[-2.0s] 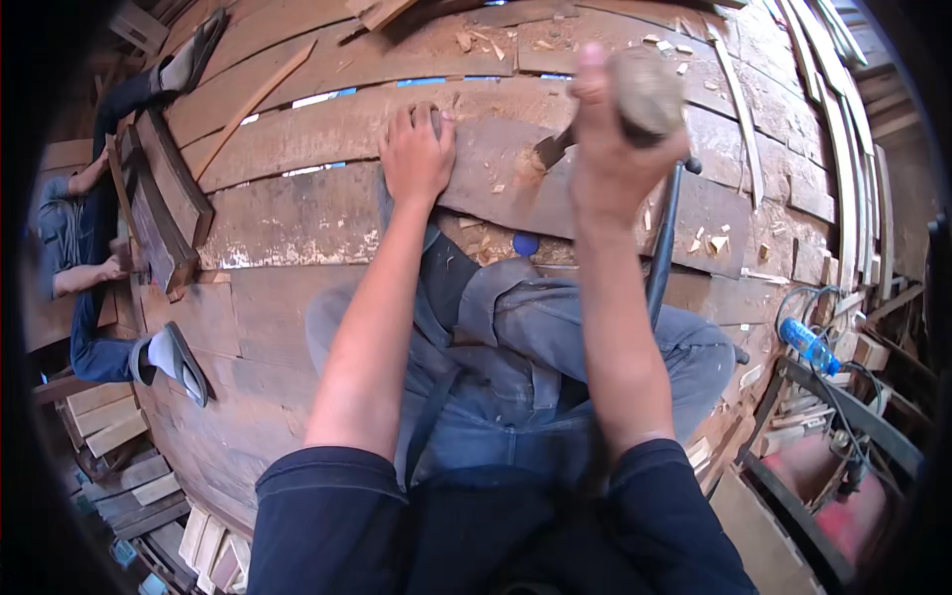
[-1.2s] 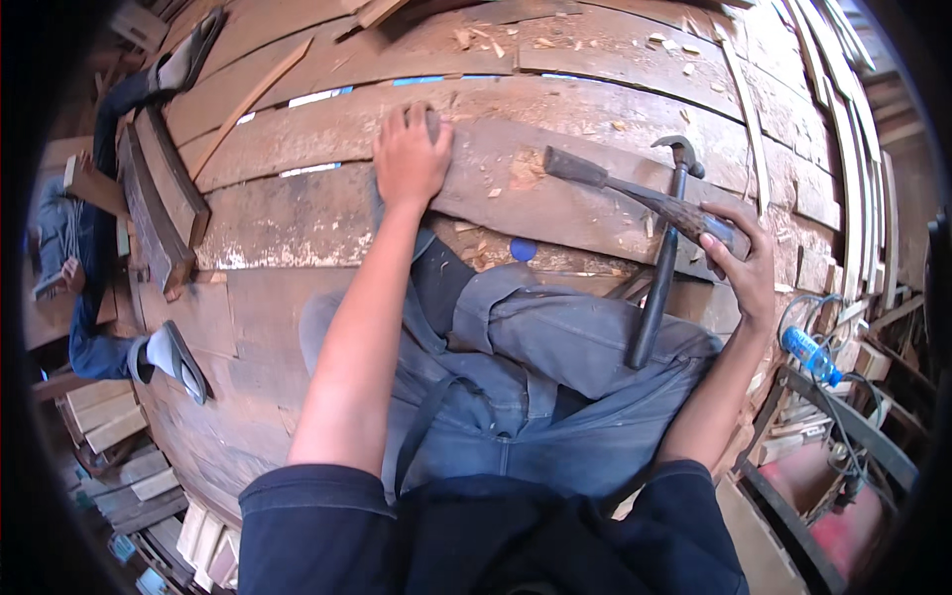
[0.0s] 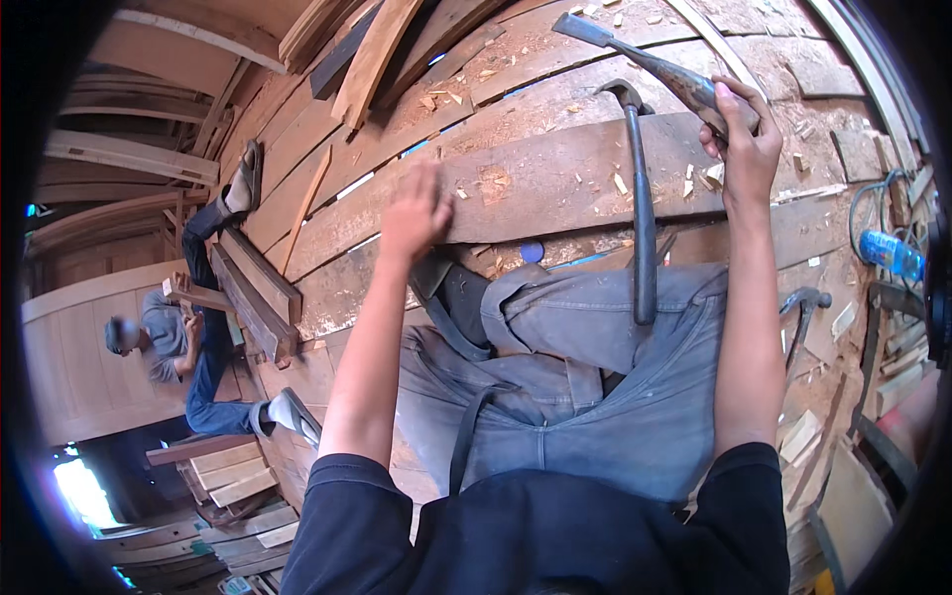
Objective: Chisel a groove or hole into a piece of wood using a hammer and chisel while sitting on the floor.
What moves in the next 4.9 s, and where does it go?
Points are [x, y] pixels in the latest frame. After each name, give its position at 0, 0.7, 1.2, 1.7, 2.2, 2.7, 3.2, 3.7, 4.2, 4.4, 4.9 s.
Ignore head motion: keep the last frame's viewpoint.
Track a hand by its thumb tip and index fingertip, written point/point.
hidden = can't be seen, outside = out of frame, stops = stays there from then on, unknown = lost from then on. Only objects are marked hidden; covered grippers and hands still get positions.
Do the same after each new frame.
wooden-handled chisel: [663, 70] [684, 64] [610, 149] [594, 154] [423, 122] [422, 203] [366, 217] [400, 208] [396, 208] [385, 214] [386, 221]
black claw hammer: [643, 196] [643, 196] [643, 196] [643, 196] [643, 196] [643, 196] [643, 196] [664, 184] [649, 137] [500, 56] [169, 178]
left hand: [448, 196]/[437, 159] [429, 185]/[424, 171] [430, 172]/[424, 163] [436, 172]/[428, 165] [440, 168]/[432, 160] [413, 177]/[404, 160] [384, 228]/[371, 190] [336, 217]/[344, 202] [363, 194]/[358, 196] [360, 199]/[359, 202] [364, 197]/[362, 208]
right hand: [720, 88]/[715, 85] [743, 90]/[736, 89] [682, 120]/[681, 128] [661, 126]/[667, 116] [369, 83]/[382, 59] [326, 278]/[318, 233] [345, 228]/[345, 183] [662, 271]/[682, 222] [662, 163]/[671, 179] [535, 147]/[550, 134] [186, 199]/[182, 205]

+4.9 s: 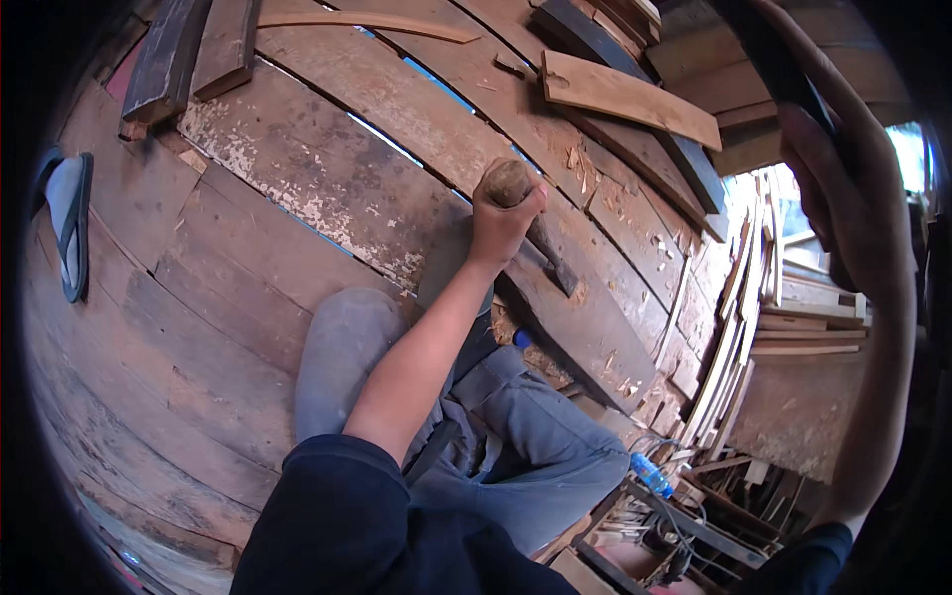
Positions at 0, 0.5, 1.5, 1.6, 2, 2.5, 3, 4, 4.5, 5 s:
wooden-handled chisel: [535, 231] [533, 228] [571, 240] [576, 241] [581, 250] [575, 241] [574, 243] [561, 241] [570, 249] [568, 246]
black claw hammer: [781, 67] [757, 58] [746, 387] [749, 387] [758, 378] [723, 245] [768, 181] [854, 223] [857, 237] [847, 238]
left hand: [546, 188]/[530, 186] [540, 184]/[527, 175] [605, 221]/[577, 210] [608, 222]/[584, 214] [612, 236]/[597, 231] [605, 233]/[594, 219] [603, 236]/[590, 219] [591, 226]/[580, 223] stops
right hand: [773, 135]/[734, 45] [748, 113]/[712, 75] [727, 444]/[756, 403] [727, 445]/[757, 405] [730, 436]/[763, 396] [786, 346]/[771, 281] [810, 306]/[805, 230] [845, 290]/[868, 188] [808, 273]/[788, 186] [823, 277]/[837, 186]

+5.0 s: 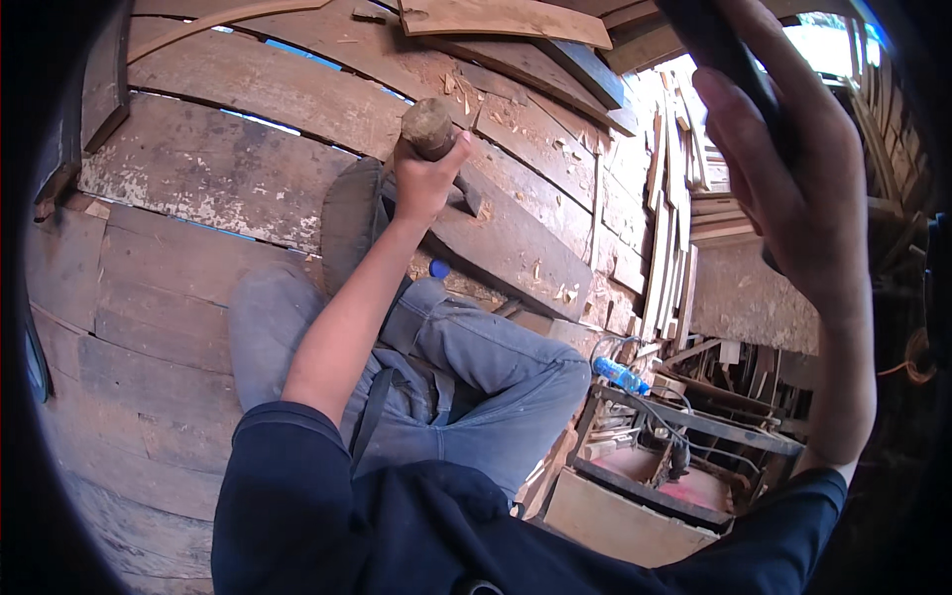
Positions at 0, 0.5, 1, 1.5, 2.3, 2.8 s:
wooden-handled chisel: [448, 164] [445, 169] [419, 173] [435, 173] [436, 170] [445, 172]
black claw hammer: [721, 52] [642, 268] [565, 372] [476, 10] outside [468, 40]
left hand: [466, 134]/[456, 136] [444, 134]/[435, 136] [413, 140]/[405, 138] [438, 141]/[429, 144] [445, 147]/[433, 148] [444, 139]/[438, 145]
right hand: [704, 98]/outside [628, 332]/[649, 290] [551, 398]/[570, 378] [664, 121]/[591, 50] [502, 33]/outside [517, 74]/[470, 28]

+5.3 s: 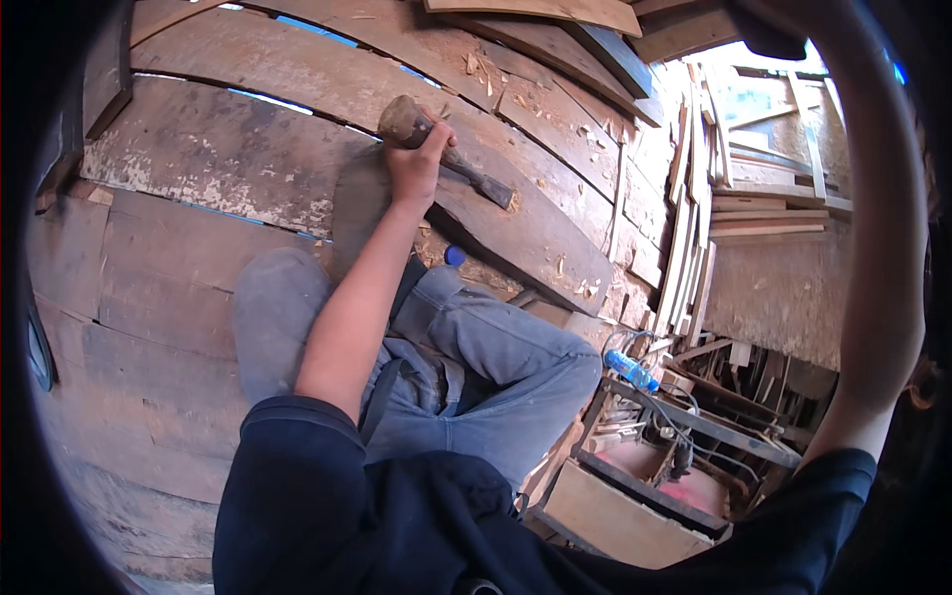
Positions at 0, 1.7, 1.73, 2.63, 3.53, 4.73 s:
wooden-handled chisel: [451, 158] [444, 159] [444, 157] [517, 176] [531, 171] [622, 196]
black claw hammer: [766, 30] [599, 243] [599, 244] [589, 242] stops
left hand: [447, 122]/[439, 123] [422, 108]/[418, 114] [421, 105]/[417, 112] [507, 169]/[496, 146] [526, 153]/[524, 135] [659, 189]/[651, 171]
right hand: outside [604, 253]/[595, 240] [602, 253]/[592, 240] [593, 249]/[580, 235] [586, 243]/[577, 238] [585, 240]/[575, 242]

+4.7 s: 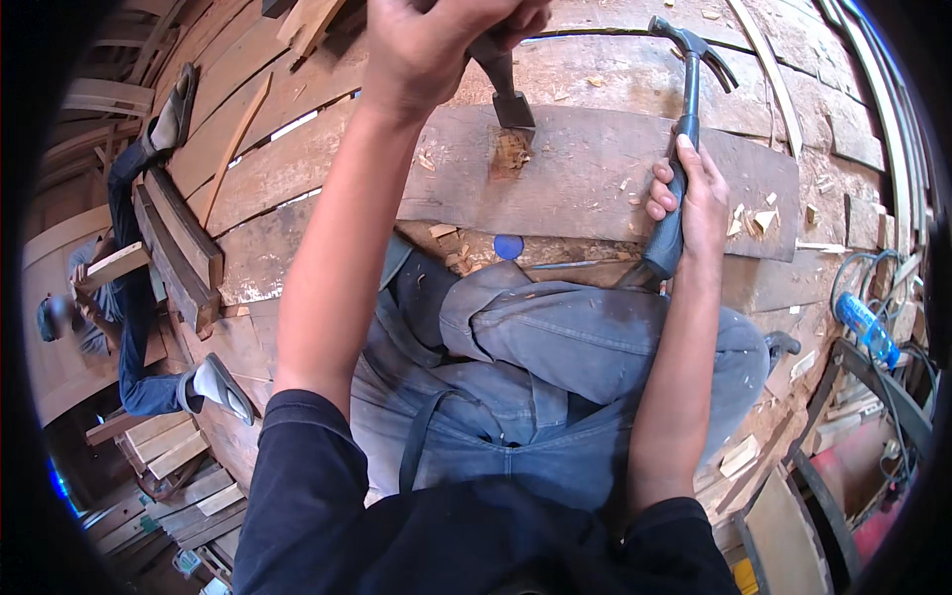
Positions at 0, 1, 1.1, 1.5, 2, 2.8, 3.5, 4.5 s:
wooden-handled chisel: [488, 52] [500, 56] [500, 55] [461, 59] [409, 42] [430, 33] [434, 31] [437, 27]
black claw hammer: [687, 137] [679, 131] [680, 131] [676, 129] hidden hidden outside [685, 202]

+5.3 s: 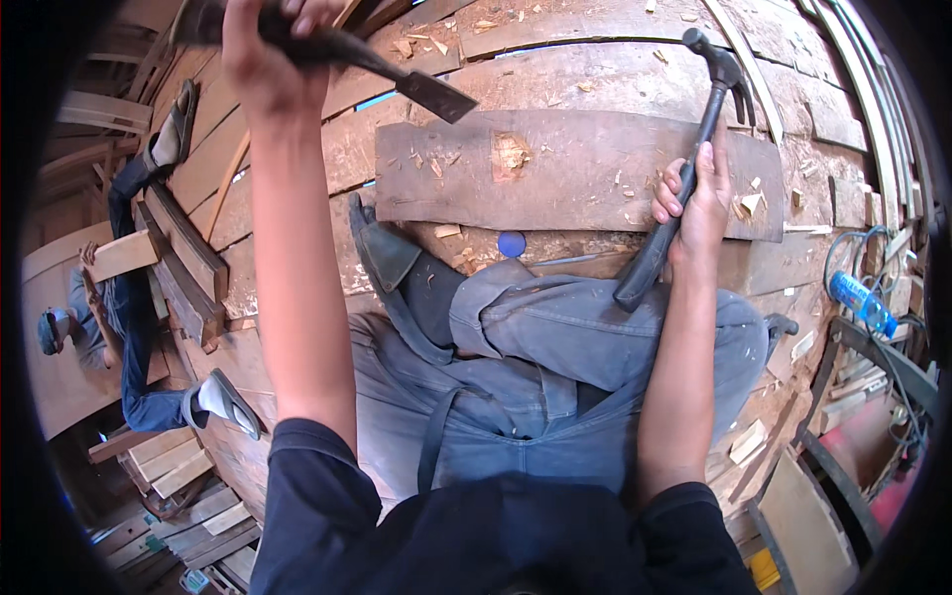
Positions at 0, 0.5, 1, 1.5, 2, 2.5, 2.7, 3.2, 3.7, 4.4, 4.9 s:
wooden-handled chisel: [342, 49] [436, 163] [452, 128] [337, 190] [295, 268] [287, 273] [298, 265] [333, 221] [454, 178] [569, 174] [619, 178]
black claw hammer: [695, 161] [672, 170] [677, 175] [668, 177] [590, 185] [590, 185] [590, 185] [632, 163] [646, 162] [659, 173] [669, 177]
left hand: outside [355, 112]/[366, 121] [379, 62]/[385, 55] [228, 175]/[251, 183] [202, 290]/[209, 272] [201, 294]/[208, 277] [206, 284]/[213, 267] [339, 217]/[308, 176] [498, 220]/[415, 122] [600, 193]/[526, 115] [633, 217]/[596, 124]
right hand: [708, 145]/[717, 120] [667, 142]/[679, 122] [666, 140]/[676, 120] [646, 151]/[659, 120] [644, 188]/[654, 137] [495, 213]/[510, 141] [472, 254]/[449, 195] [628, 160]/[641, 121] [626, 154]/[643, 116] stops

